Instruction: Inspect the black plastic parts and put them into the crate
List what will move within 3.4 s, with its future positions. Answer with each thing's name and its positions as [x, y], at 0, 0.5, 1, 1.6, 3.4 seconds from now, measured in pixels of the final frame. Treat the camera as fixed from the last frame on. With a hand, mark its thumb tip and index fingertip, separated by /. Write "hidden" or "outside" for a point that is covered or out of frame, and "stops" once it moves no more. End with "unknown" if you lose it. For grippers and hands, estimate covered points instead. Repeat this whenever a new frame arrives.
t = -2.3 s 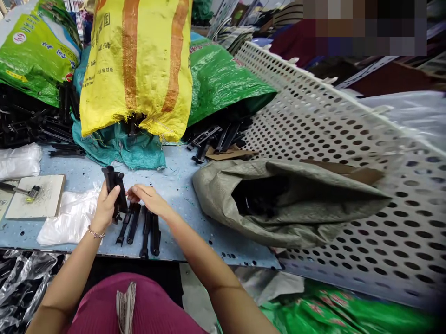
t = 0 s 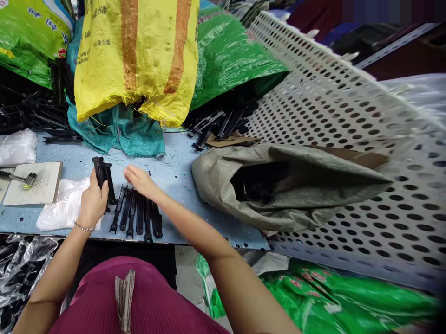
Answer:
pair of black plastic parts: [104, 181] [117, 203] hidden hidden [119, 211]
pair of black plastic parts: hidden hidden [126, 180] [116, 194] [105, 207]
left hand: [109, 182]/[96, 169] [114, 201]/[111, 193] [120, 173]/[126, 168] [119, 187]/[119, 185] [111, 201]/[106, 193]
right hand: [123, 166]/[125, 175] [139, 111]/[137, 112] [144, 198]/[139, 201] [130, 171]/[128, 170] [141, 218]/[140, 202]

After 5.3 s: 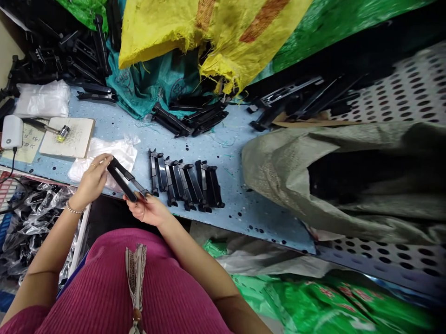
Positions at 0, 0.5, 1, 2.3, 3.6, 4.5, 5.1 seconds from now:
pair of black plastic parts: [176, 182] [176, 182] [176, 182] [176, 182] [172, 180] [128, 157] [131, 182]
pair of black plastic parts: [158, 173] [158, 173] [151, 173] [133, 154] hidden hidden hidden
pair of black plastic parts: [126, 180] [81, 211] hidden hidden hidden hidden hidden
small clear plastic bag: [111, 167] [79, 202] hidden hidden hidden hidden hidden
left hand: [107, 173]/[116, 157] [83, 232]/[92, 219] [61, 216]/[57, 215] [101, 164]/[110, 164] [63, 207]/[61, 209] [116, 168]/[105, 163] [108, 180]/[118, 160]
right hand: [133, 192]/[129, 198] [132, 201]/[125, 191] [160, 182]/[162, 179] [131, 165]/[129, 164] [176, 190]/[177, 174] [130, 166]/[126, 163] [134, 188]/[126, 190]

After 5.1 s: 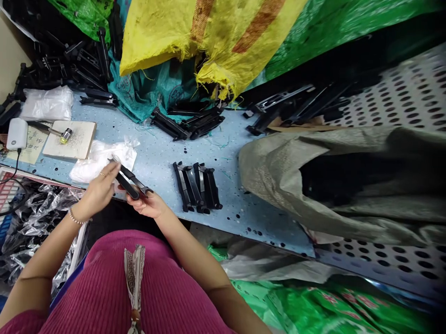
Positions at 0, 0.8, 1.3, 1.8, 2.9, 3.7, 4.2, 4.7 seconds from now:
pair of black plastic parts: [210, 186] [210, 186] [210, 186] [210, 186] [210, 186] [210, 186] [210, 186] [197, 180]
pair of black plastic parts: [190, 186] [190, 186] [190, 186] [181, 185] [128, 182] [128, 176] [67, 223] hidden
pair of black plastic parts: [130, 182] [140, 192] [70, 213] hidden hidden hidden hidden hidden
small clear plastic bag: [115, 167] [124, 176] [68, 202] hidden hidden hidden hidden hidden
small clear plastic bag: hidden hidden hidden hidden [114, 165] [126, 166] [68, 220] hidden
left hand: [108, 181]/[118, 162] [114, 181]/[118, 156] [75, 230]/[83, 219] [63, 218]/[55, 227] [103, 165]/[112, 150] [106, 195]/[122, 180] [76, 229]/[82, 220] unknown
right hand: [133, 189]/[125, 191] [143, 201]/[133, 202] [149, 199]/[141, 190] [188, 196]/[188, 183] [135, 190]/[129, 191] [133, 187]/[134, 180] [175, 192]/[171, 183] [194, 189]/[191, 183]

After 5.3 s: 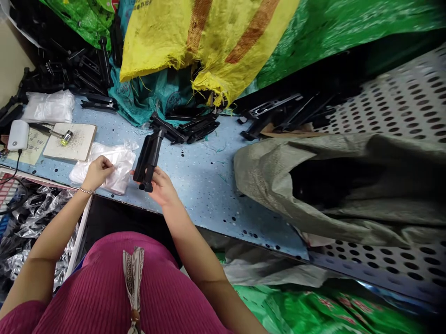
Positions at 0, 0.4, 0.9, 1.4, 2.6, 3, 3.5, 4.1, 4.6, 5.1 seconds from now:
pair of black plastic parts: [148, 160] [141, 153] [129, 159] [130, 159] [138, 199] [162, 188] [144, 178] [145, 186] hidden hidden
small clear plastic bag: hidden hidden hidden [111, 164] [114, 175] [139, 165] [136, 169] [141, 175] hidden hidden
left hand: [115, 168]/[108, 168] [118, 171]/[113, 166] [110, 167]/[113, 167] [106, 159]/[110, 159] [100, 175]/[107, 157] [119, 179]/[135, 166] [143, 205]/[157, 191] [134, 215]/[139, 209] [54, 250]/[48, 250] [71, 222]/[67, 226]
right hand: [146, 169]/[144, 169] [139, 162]/[136, 162] [128, 168]/[126, 165] [128, 168]/[127, 167] [141, 200]/[132, 206] [159, 193]/[146, 195] [147, 192]/[153, 173] [140, 205]/[132, 205] [157, 184]/[152, 181] [164, 131]/[175, 138]

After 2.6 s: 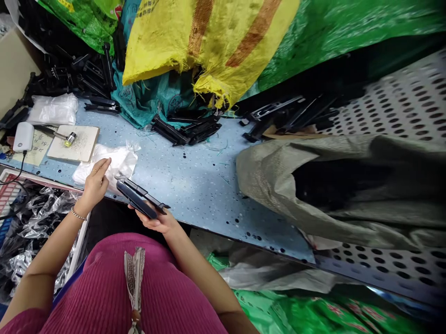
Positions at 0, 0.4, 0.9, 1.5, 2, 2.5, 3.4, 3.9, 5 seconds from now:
pair of black plastic parts: [141, 199] [162, 188] [143, 179] [145, 183] hidden hidden hidden hidden hidden
pair of black plastic parts: [169, 132] [169, 132] [169, 132] [169, 132] [169, 132] [165, 130] [166, 162] [157, 162] [213, 180]
pair of black plastic parts: [200, 126] [200, 126] [200, 126] [200, 126] [200, 126] [200, 126] [200, 126] [200, 126] [146, 161]
small clear plastic bag: [117, 175] [141, 166] [138, 170] [144, 175] hidden hidden hidden hidden hidden
left hand: [103, 175]/[110, 158] [121, 180]/[138, 167] [145, 206]/[160, 192] [137, 215]/[141, 210] [56, 250]/[50, 250] [73, 222]/[69, 226] [167, 155]/[162, 162] [152, 164]/[144, 155] [158, 148]/[155, 150]
right hand: [144, 201]/[134, 207] [161, 194]/[149, 196] [149, 193]/[156, 174] [142, 205]/[134, 205] [159, 185]/[155, 183] [166, 133]/[177, 140] [162, 183]/[159, 187] [165, 159]/[162, 165] [156, 179]/[155, 181]

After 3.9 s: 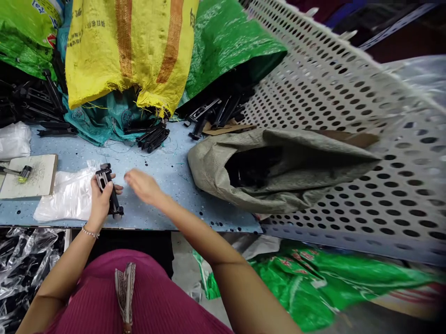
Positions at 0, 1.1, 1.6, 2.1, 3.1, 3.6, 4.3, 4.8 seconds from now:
pair of black plastic parts: [109, 189] [154, 209] stops
pair of black plastic parts: [151, 135] [108, 182] [125, 200] [130, 199] [147, 194] stops
pair of black plastic parts: [158, 140] [158, 140] [157, 138] [121, 190] [124, 204] [134, 194] stops
pair of black plastic parts: [139, 125] [139, 125] [139, 125] [139, 125] [140, 126] [126, 150] [104, 180] [118, 201]
left hand: [113, 186]/[106, 177] [113, 171]/[114, 171] [123, 192]/[118, 186] [126, 180]/[125, 171] [121, 197]/[115, 191] [119, 182]/[109, 163] [106, 172]/[102, 161] [116, 194]/[112, 185]
right hand: [125, 177]/[125, 181] [118, 200]/[120, 200] [153, 145]/[147, 143] [130, 182]/[129, 177] [146, 129]/[142, 126] [127, 166]/[132, 155] [109, 202]/[116, 207] [153, 120]/[159, 116]

